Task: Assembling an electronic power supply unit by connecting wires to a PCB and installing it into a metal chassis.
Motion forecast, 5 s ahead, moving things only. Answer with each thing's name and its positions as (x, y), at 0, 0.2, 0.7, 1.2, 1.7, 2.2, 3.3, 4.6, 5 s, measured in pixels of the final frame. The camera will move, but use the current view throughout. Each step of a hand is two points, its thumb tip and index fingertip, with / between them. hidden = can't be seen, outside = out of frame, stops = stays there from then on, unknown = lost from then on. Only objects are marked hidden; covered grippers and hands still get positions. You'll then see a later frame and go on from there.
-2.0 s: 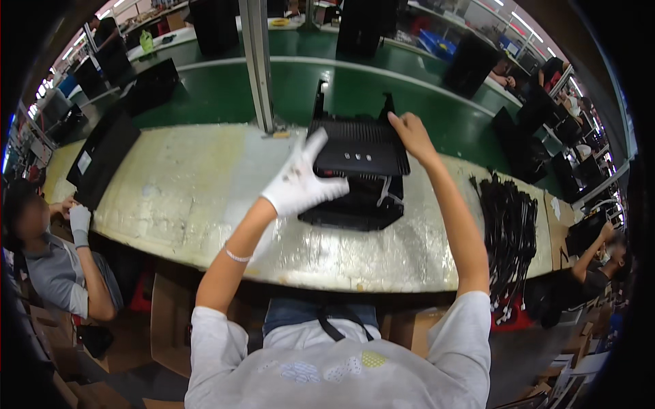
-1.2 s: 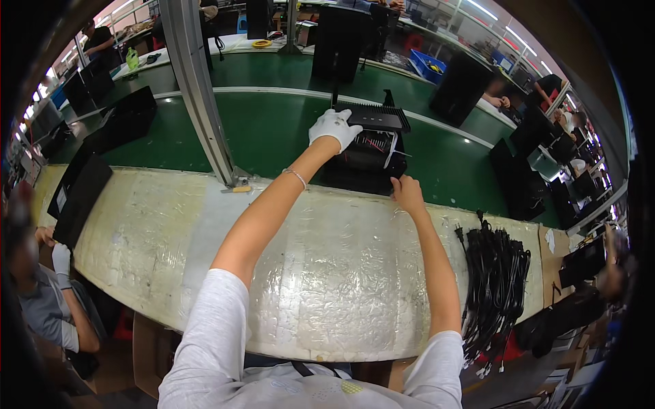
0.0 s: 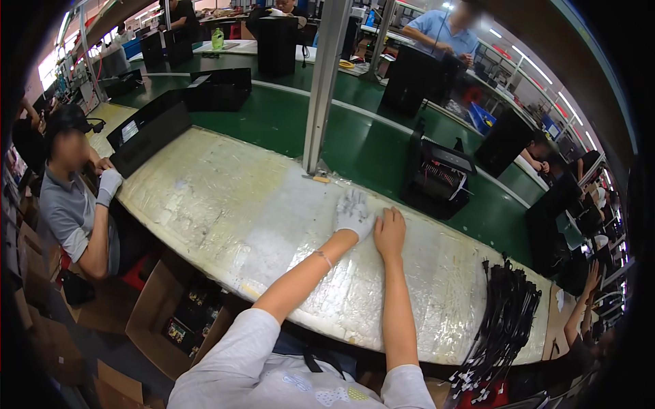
black chassis with heat sinks: (150, 134) (150, 134) (150, 134) (150, 134) (150, 134) (150, 134) (150, 134) (150, 134) (198, 213)
black ribbed cover with circuit board: hidden hidden hidden hidden hidden hidden hidden (177, 155) (198, 168)
left hand: (372, 213)/(361, 193) (373, 215)/(364, 196) (372, 217)/(367, 200) (376, 219)/(372, 200) (375, 220)/(372, 201) (379, 224)/(373, 206) (369, 221)/(369, 207) (165, 166)/(145, 157) (175, 167)/(168, 159)
right hand: (381, 218)/(387, 209) (379, 219)/(385, 210) (393, 209)/(404, 193) (449, 394)/(478, 408) outside (472, 320)/(485, 285) (371, 239)/(375, 220) (245, 237)/(249, 203) (239, 239)/(237, 215)

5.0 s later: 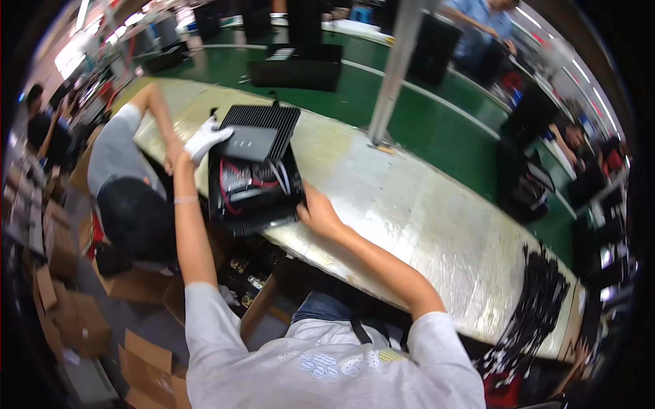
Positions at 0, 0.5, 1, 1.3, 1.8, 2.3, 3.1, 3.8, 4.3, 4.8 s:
black chassis with heat sinks: (256, 179) (418, 248) (459, 215) stops
black ribbed cover with circuit board: (256, 133) (429, 225) (463, 176) (425, 287) (390, 287) (406, 290) stops
black power cord: hidden hidden hidden hidden hidden (536, 294) (545, 300) (454, 183) (472, 194) (484, 213)
left hand: (233, 132)/(221, 125) (411, 200)/(397, 183) (464, 155)/(444, 129) (405, 278)/(410, 272) (357, 320)/(372, 288) (399, 315)/(408, 290) (434, 313)/(451, 300) (465, 154)/(473, 157) (488, 172)/(484, 163) (505, 193)/(502, 185)
right hand: (303, 205)/(301, 180) (419, 306)/(430, 289) (498, 207)/(488, 198) (463, 293)/(466, 285) (503, 302)/(515, 291) (536, 305)/(540, 306) (555, 279)/(552, 283) (459, 273)/(424, 275) (437, 283)/(437, 278) (431, 283)/(431, 280)

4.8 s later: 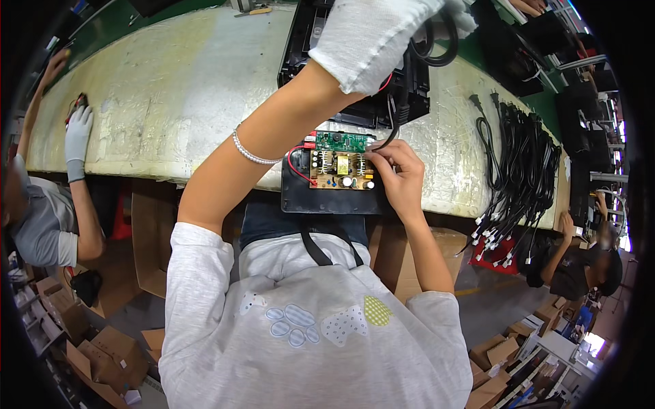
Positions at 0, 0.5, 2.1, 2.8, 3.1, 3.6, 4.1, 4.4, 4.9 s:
black ribbed cover with circuit board: (338, 173) (338, 174) (354, 169) stops
black power cord: (425, 46) (394, 28) (411, 19) stops
left hand: outside outside (377, 131)/(381, 130) (364, 126)/(361, 125) (366, 126)/(361, 122) (368, 137)/(363, 134) (374, 146)/(397, 136) (370, 147)/(395, 130) (368, 148)/(391, 129)
right hand: (373, 156)/(372, 152) (379, 162)/(378, 152) (398, 141)/(401, 140) (409, 146)/(408, 142) (413, 145)/(414, 140) (384, 147)/(382, 139) (402, 148)/(404, 140) stops

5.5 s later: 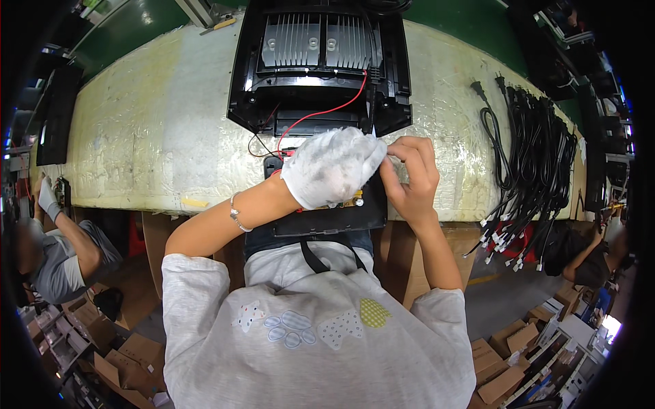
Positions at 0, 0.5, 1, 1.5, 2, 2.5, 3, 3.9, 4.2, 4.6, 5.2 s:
black ribbed cover with circuit board: (331, 204) (331, 204) (331, 204) (331, 204) (325, 212) (325, 192) (325, 179) (321, 177) (314, 171) (321, 176) (328, 175)
left hand: (358, 169)/(382, 147) (362, 154)/(378, 147) (399, 143)/(368, 128) (329, 237)/(325, 201) (318, 265)/(321, 261) (315, 204)/(301, 174) (316, 186)/(303, 156) (316, 184)/(307, 159) (315, 181)/(307, 157) (312, 188)/(309, 165) (311, 181)/(316, 167)
right hand: (386, 155)/(389, 149) (402, 153)/(403, 151) (418, 149)/(419, 147) (437, 154)/(448, 132) (300, 144)/(277, 143) (311, 175)/(323, 134) (337, 142)/(306, 117) (322, 142)/(301, 130) (347, 150)/(326, 134) (332, 147)/(317, 136) (344, 162)/(324, 155)

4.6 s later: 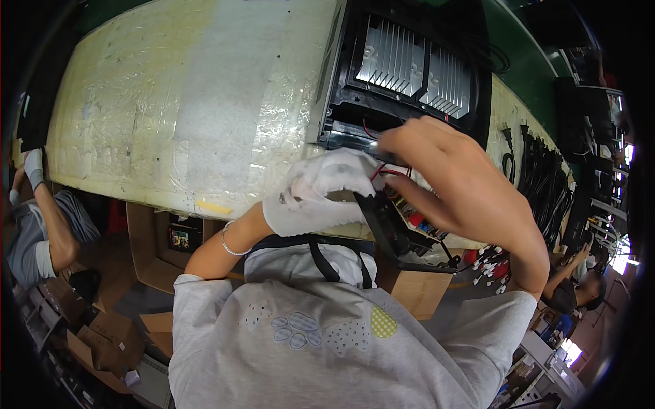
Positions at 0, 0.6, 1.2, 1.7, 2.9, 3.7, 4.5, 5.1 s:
black ribbed cover with circuit board: (407, 229) (410, 226) (411, 240) (419, 58) outside stops
black chassis with heat sinks: (41, 97) (41, 97) (41, 97) (41, 97) (41, 97) (41, 97) (85, 107) (215, 186)
black power cord: (510, 166) (510, 166) (510, 166) (510, 166) (510, 166) (524, 167) hidden hidden
left hand: (361, 215)/(366, 193) (359, 205)/(369, 193) (354, 215)/(375, 200) (407, 126)/(375, 1) (398, 50)/(386, 3) (364, 105)/(371, 75) (99, 206)/(59, 170) (157, 83)/(133, 61)
right hand: (407, 189)/(398, 177) (410, 204)/(397, 195) (418, 280)/(447, 252) (475, 20)/(466, 27) (426, 108)/(437, 82) (523, 188)/(534, 179) (145, 85)/(137, 50) (326, 192)/(321, 154)

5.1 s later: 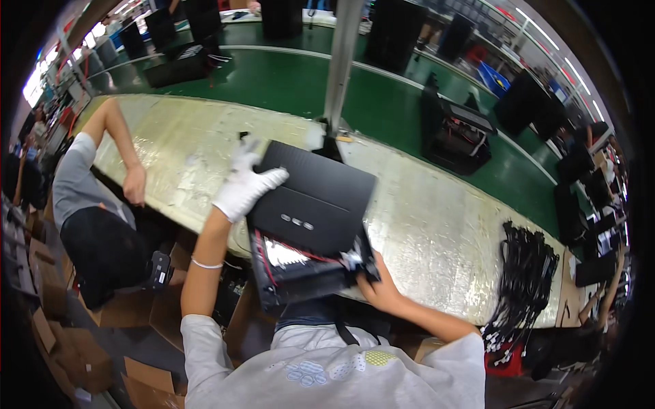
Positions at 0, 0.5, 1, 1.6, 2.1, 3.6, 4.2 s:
black chassis with heat sinks: (307, 240) (407, 206) stops
black ribbed cover with circuit board: (310, 199) (415, 163) (374, 294) (370, 283) stops
black power cord: hidden hidden hidden (514, 267) (475, 230) (432, 213) (442, 204)
left hand: (286, 172)/(261, 150) (403, 130)/(384, 123) (321, 284)/(325, 279) (316, 325)/(328, 280) (479, 249)/(478, 242) (503, 121)/(487, 115) (492, 129)/(477, 130)
right hand: (361, 276)/(361, 248) (451, 221)/(445, 198) (413, 298)/(408, 290) (504, 278)/(512, 277) (459, 274)/(466, 261) (408, 268)/(410, 264) (400, 279)/(405, 277)

